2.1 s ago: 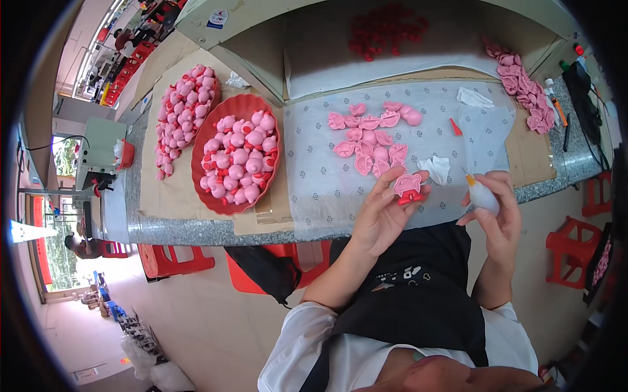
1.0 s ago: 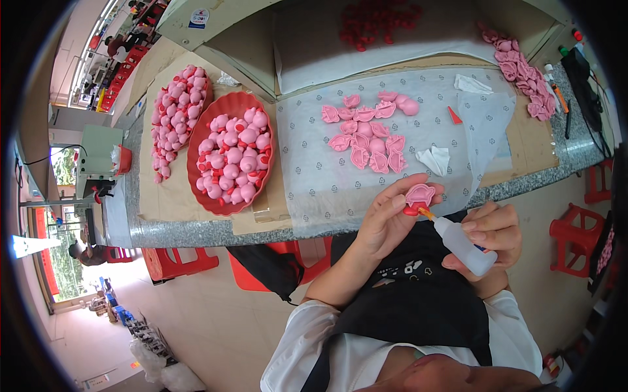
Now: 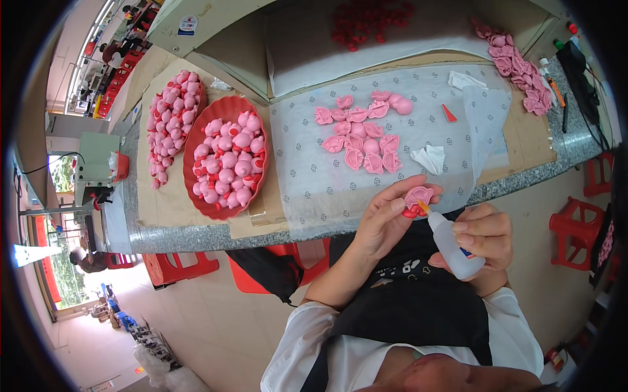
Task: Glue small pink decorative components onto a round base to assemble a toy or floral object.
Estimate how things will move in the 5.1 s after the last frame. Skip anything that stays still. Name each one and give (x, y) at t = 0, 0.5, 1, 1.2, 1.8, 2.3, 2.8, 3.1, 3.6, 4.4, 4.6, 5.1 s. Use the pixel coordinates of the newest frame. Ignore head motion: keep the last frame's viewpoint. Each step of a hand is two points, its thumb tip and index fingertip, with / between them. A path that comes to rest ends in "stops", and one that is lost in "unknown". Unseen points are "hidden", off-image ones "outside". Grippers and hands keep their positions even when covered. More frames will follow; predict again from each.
glue bottle with orange nozzle: (454, 247) (455, 248) (465, 236) (468, 237) (469, 237) (456, 241) (462, 239) (465, 236) (460, 248) (451, 248) (451, 245) (448, 242)
pink toy shell with red feet: (417, 200) (418, 201) (411, 200) (410, 199) (409, 196) (407, 194) (404, 193) (403, 193) (405, 193) (410, 196) stops
left hand: (400, 202)/(422, 175) (403, 205)/(423, 176) (393, 203)/(414, 173) (391, 202)/(413, 174) (389, 200)/(411, 169) (392, 201)/(409, 169) (384, 197)/(407, 170) (384, 196)/(407, 169) (386, 197)/(407, 170) (393, 198)/(413, 172) stops
right hand: (425, 263)/(462, 240) (428, 262)/(460, 241) (434, 249)/(472, 228) (436, 252)/(475, 229) (435, 250)/(476, 228) (427, 253)/(463, 233) (432, 255)/(471, 231) (433, 252)/(473, 228) (431, 267)/(471, 240) (422, 268)/(461, 239) (422, 266)/(460, 237) (419, 261)/(457, 233)

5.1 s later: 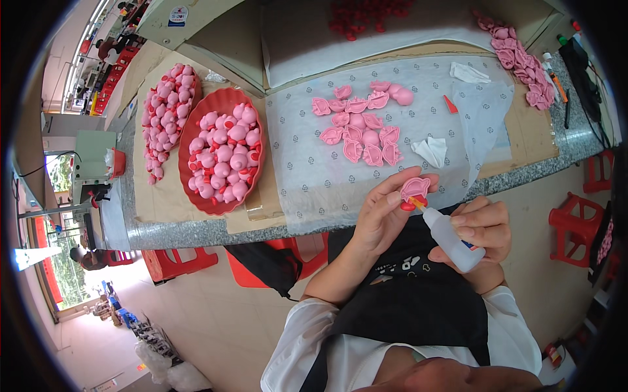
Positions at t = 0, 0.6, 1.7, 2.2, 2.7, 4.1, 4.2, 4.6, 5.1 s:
glue bottle with orange nozzle: (452, 240) (551, 138) (531, 148) (542, 144) (496, 194) (446, 192) (444, 192) (452, 186) (455, 220)
pink toy shell with red feet: (414, 191) (384, 180) (392, 176) (399, 181) (431, 181) (422, 207) (420, 205) (422, 197) (419, 210)
pink toy half shell: hidden hidden (527, 126) (528, 138) (461, 186) (422, 199) (421, 197) (424, 190) (423, 208)
left hand: (398, 195)/(417, 167) (364, 186)/(379, 153) (370, 178)/(390, 150) (378, 183)/(397, 154) (415, 182)/(429, 155) (418, 217)/(432, 190) (418, 215)/(430, 189) (404, 209)/(410, 170) (417, 220)/(413, 205)
right hand: (422, 259)/(462, 232) (541, 138)/(548, 123) (530, 148)/(532, 125) (531, 145)/(533, 129) (462, 197)/(468, 168) (437, 203)/(421, 193) (431, 200)/(417, 192) (434, 201)/(420, 188) (418, 223)/(431, 197)

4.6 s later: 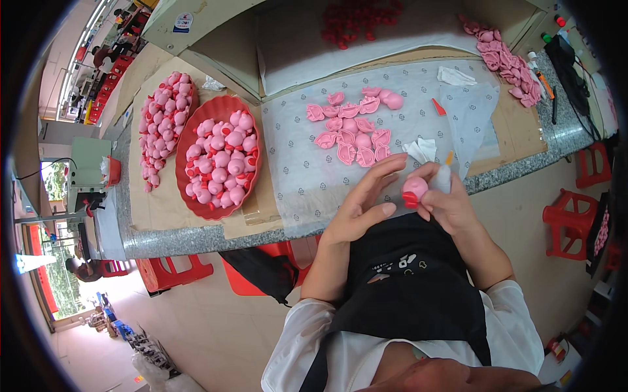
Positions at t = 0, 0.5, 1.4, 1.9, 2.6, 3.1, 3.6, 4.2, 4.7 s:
glue bottle with orange nozzle: (442, 181) (447, 213) (450, 202) (458, 195) (420, 160) (433, 180) (468, 171) (469, 173) (422, 205)
pink toy shell with red feet: (413, 193) (411, 205) (405, 208) (417, 199) (359, 186) (380, 183) (400, 179) (397, 180) (389, 177)
pink toy half shell: (415, 186) (415, 203) (407, 205) (420, 196) (358, 182) (379, 178) (399, 174) (399, 177) (391, 175)
crumpled white tissue: (420, 150) (420, 150) (420, 150) (420, 150) (409, 150) (402, 179) (437, 168) (439, 167) (392, 189)
left hand: (397, 205)/(401, 168) (410, 216)/(405, 201) (393, 218)/(389, 206) (413, 209)/(405, 191) (355, 194)/(354, 166) (389, 185)/(399, 167) (388, 176)/(409, 169) (411, 185)/(395, 162) (390, 184)/(386, 162)
right hand: (426, 196)/(411, 185) (411, 219)/(422, 192) (418, 219)/(424, 205) (428, 204)/(439, 195) (419, 166)/(420, 151) (405, 191)/(406, 169) (435, 167)/(445, 161) (437, 174)/(447, 164) (400, 197)/(408, 186)

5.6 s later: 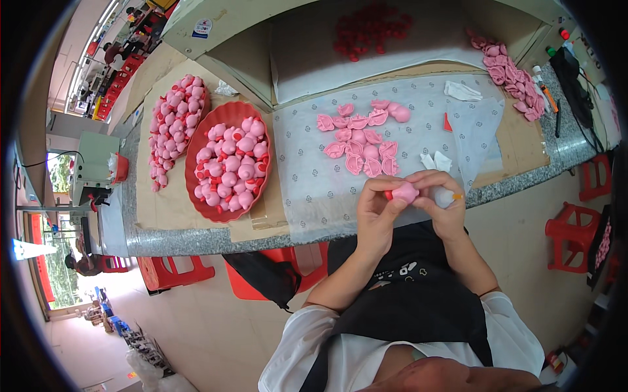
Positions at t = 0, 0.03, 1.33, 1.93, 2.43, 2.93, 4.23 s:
glue bottle with orange nozzle: (444, 198) (442, 200) (430, 199) (384, 42) (475, 124) (445, 187) (449, 204)
pink toy shell with red feet: (401, 194) (402, 194) (381, 193) hidden hidden hidden hidden
pink toy half shell: (405, 192) (405, 193) (383, 191) hidden hidden hidden hidden
pink toy half shell: (380, 104) (380, 104) (380, 104) (380, 104) (393, 100) (406, 175) (416, 198)
red toy feet piece: hidden hidden hidden hidden (442, 120) (421, 177) (428, 199)
left hand: (400, 204)/(393, 185) (405, 205)/(395, 184) (383, 202)/(376, 180) (355, 119)/(344, 101) (393, 115)/(393, 93) (407, 187)/(406, 170) (415, 198)/(410, 195)
right hand: (413, 206)/(419, 189) (413, 208)/(417, 188) (402, 201)/(401, 171) (383, 50)/(388, 37) (443, 128)/(452, 122) (421, 181)/(424, 162) (422, 211)/(424, 194)

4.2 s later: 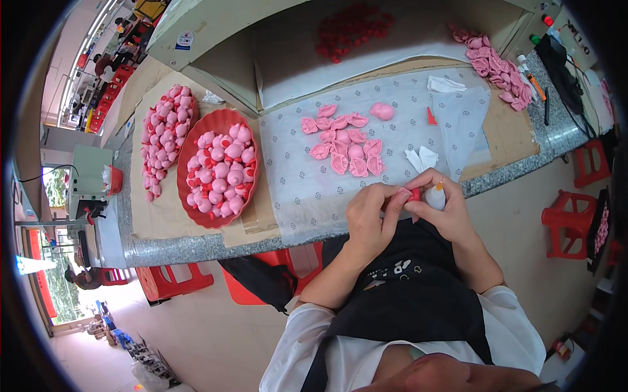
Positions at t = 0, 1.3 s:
glue bottle with orange nozzle: (436, 198) (474, 183)
pink toy half shell: (402, 194) (386, 185)
red toy feet piece: (414, 195) (388, 198)
left hand: (401, 194)/(395, 192) (368, 190)/(385, 166)
right hand: (408, 206)/(409, 190) (466, 195)/(471, 167)

